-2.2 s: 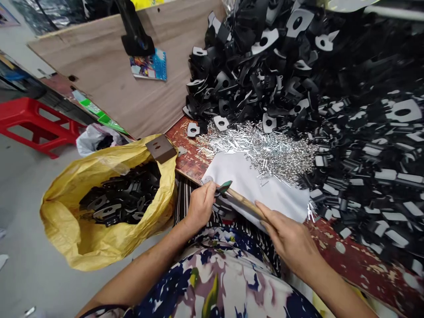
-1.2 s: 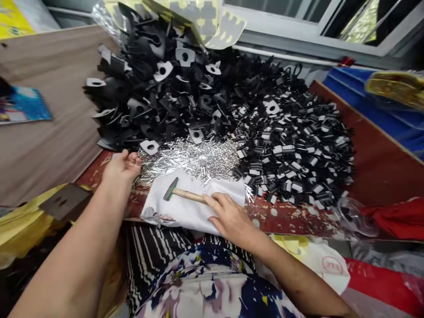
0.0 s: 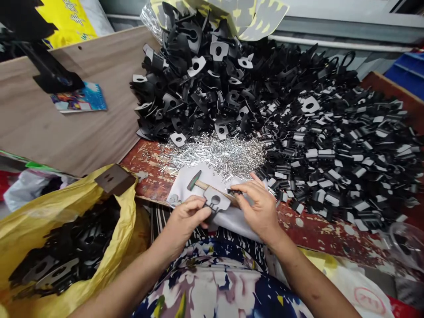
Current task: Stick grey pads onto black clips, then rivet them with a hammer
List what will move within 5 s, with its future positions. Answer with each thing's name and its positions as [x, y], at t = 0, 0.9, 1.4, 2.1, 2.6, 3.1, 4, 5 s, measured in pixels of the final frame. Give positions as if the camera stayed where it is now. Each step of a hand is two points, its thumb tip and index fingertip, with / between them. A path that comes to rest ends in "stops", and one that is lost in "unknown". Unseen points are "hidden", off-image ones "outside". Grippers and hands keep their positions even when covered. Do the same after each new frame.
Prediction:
black clip with grey pad: [215, 202] [222, 203] [218, 200] [237, 187] [226, 191] [215, 188] [220, 188] [185, 214]
left hand: [214, 210]/[209, 216] [225, 208]/[222, 209] [217, 212]/[213, 213] [241, 196]/[231, 205] [226, 199]/[219, 208] [205, 187]/[208, 193] [213, 185]/[218, 193] [185, 212]/[185, 201]
right hand: [238, 193]/[230, 192] [228, 212]/[220, 198] [260, 181]/[255, 182] [246, 195]/[243, 195] [258, 185]/[252, 183] [260, 186]/[252, 186] [225, 197]/[220, 202] [219, 211]/[211, 202]

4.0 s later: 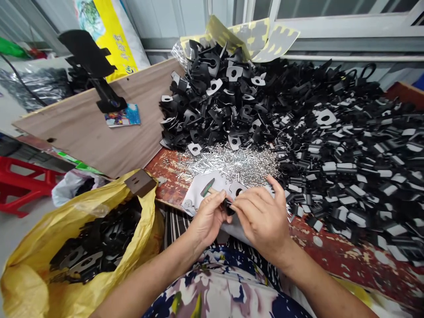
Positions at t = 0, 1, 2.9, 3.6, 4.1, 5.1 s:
wooden-handled hammer: [225, 197] [226, 203] [234, 200] stops
black clip with grey pad: [233, 196] [199, 218] [118, 226] hidden hidden hidden
left hand: [226, 192]/[230, 200] [199, 216]/[199, 207] [145, 216]/[147, 211] [223, 212]/[224, 210] [214, 204]/[220, 208] [215, 231]/[200, 245]
right hand: [237, 204]/[233, 209] [231, 218]/[223, 210] [259, 192]/[241, 185] [243, 243]/[230, 206] [217, 244]/[211, 215] [230, 211]/[227, 212]

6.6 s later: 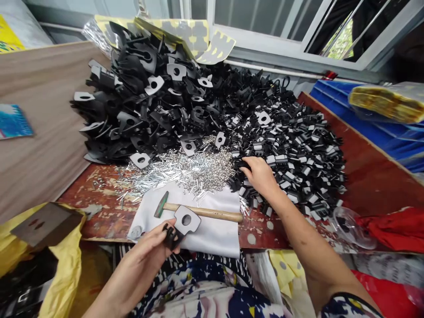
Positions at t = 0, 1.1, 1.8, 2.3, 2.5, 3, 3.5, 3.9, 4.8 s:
black clip with grey pad: [183, 223] [192, 219] [187, 216] [184, 218] [181, 218] [179, 217] [181, 220] [182, 223] [176, 224]
left hand: [168, 228]/[177, 221] [191, 222]/[196, 226] [184, 228]/[188, 231] [182, 229]/[182, 231] [181, 230]/[180, 232] [177, 228]/[176, 234] [179, 229]/[177, 236] [181, 233]/[180, 238] [171, 229]/[167, 240]
right hand: [245, 166]/[240, 160] [201, 214]/[189, 214] [192, 228]/[177, 218] [205, 186]/[194, 181] [202, 169]/[193, 167] [219, 181]/[218, 184] [227, 177]/[221, 172] [204, 199]/[199, 201] [186, 202]/[194, 205]

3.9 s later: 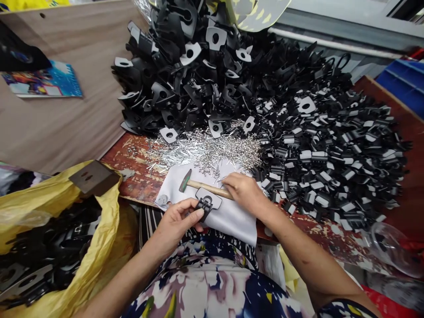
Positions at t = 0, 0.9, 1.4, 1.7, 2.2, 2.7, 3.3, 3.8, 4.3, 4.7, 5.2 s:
wooden-handled hammer: [217, 191] [217, 191] [217, 191] [217, 191] [217, 191] [215, 193] [196, 210] [195, 206] [214, 197] stops
black clip with grey pad: [207, 202] [201, 201] [197, 196] [195, 205] [195, 202] [168, 226] [178, 221] [169, 217] hidden hidden hidden
black clip with grey pad: [215, 127] [215, 127] [215, 127] [215, 127] [215, 127] [215, 127] [215, 127] [215, 127] [215, 127] [217, 127] [260, 124]
left hand: [206, 211]/[203, 215] [197, 205]/[192, 214] [181, 190]/[191, 200] [193, 193]/[197, 200] [189, 201]/[194, 207] [160, 211]/[166, 214] [166, 203]/[179, 205] [154, 205]/[163, 208] unknown
right hand: [227, 184]/[221, 185] [208, 183]/[216, 188] [225, 175]/[224, 176] [202, 198]/[203, 205] [196, 212]/[194, 223] [225, 198]/[229, 198] [229, 220]/[217, 203] [223, 213]/[214, 200] [227, 129]/[224, 119] [216, 127]/[215, 128] [268, 107]/[272, 119]

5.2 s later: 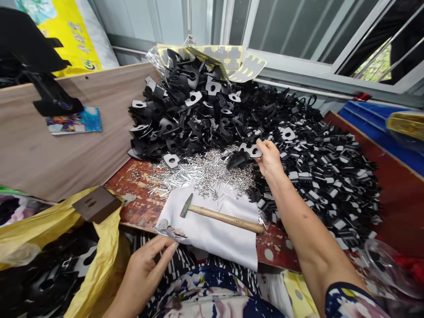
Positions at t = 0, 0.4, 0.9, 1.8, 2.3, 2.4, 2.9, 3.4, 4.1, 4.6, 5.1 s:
black clip with grey pad: [251, 151] [212, 214] [215, 229] [215, 221] [199, 222] [194, 222] [179, 220] [207, 228] [202, 220] [199, 213] [196, 218]
left hand: [176, 245]/[177, 247] [208, 229]/[215, 209] [216, 240]/[206, 253] [217, 227]/[217, 227] [198, 229]/[202, 231] [192, 230]/[195, 232] [180, 233]/[180, 235] [209, 244]/[202, 255] [195, 227]/[192, 235] [187, 210]/[193, 221] [191, 213]/[196, 221]
right hand: [255, 139]/[261, 147] [217, 208]/[213, 210] [256, 191]/[253, 186] [222, 216]/[212, 214] [207, 226]/[195, 222] [204, 213]/[193, 214] [201, 178]/[201, 182] [207, 246]/[214, 247] [219, 198]/[220, 203] [218, 211]/[217, 214] [200, 222]/[198, 228]

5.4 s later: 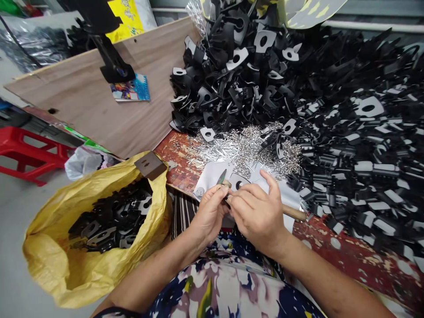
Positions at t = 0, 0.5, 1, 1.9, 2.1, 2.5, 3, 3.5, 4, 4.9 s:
wooden-handled hammer: [260, 198] [251, 194] [245, 207] [250, 204] stops
black clip with grey pad: [232, 191] [204, 213] [213, 216] hidden hidden hidden hidden hidden hidden hidden
black clip with grey pad: [276, 145] [276, 145] [276, 145] [276, 145] [276, 145] [311, 131] [313, 135] [275, 164] [294, 155] [310, 128]
black clip with grey pad: hidden hidden hidden hidden hidden hidden hidden [261, 159] [229, 156] [241, 196]
left hand: [230, 189]/[230, 196] [199, 204]/[202, 204] [206, 197]/[213, 206] unknown
right hand: [235, 204]/[229, 212] [259, 201]/[263, 201] [274, 224]/[262, 206] [267, 194]/[264, 185] [282, 151]/[288, 149] [315, 137]/[312, 138] [328, 130]/[330, 137] [290, 163]/[288, 165] [317, 158]/[314, 157] [313, 191]/[306, 182]

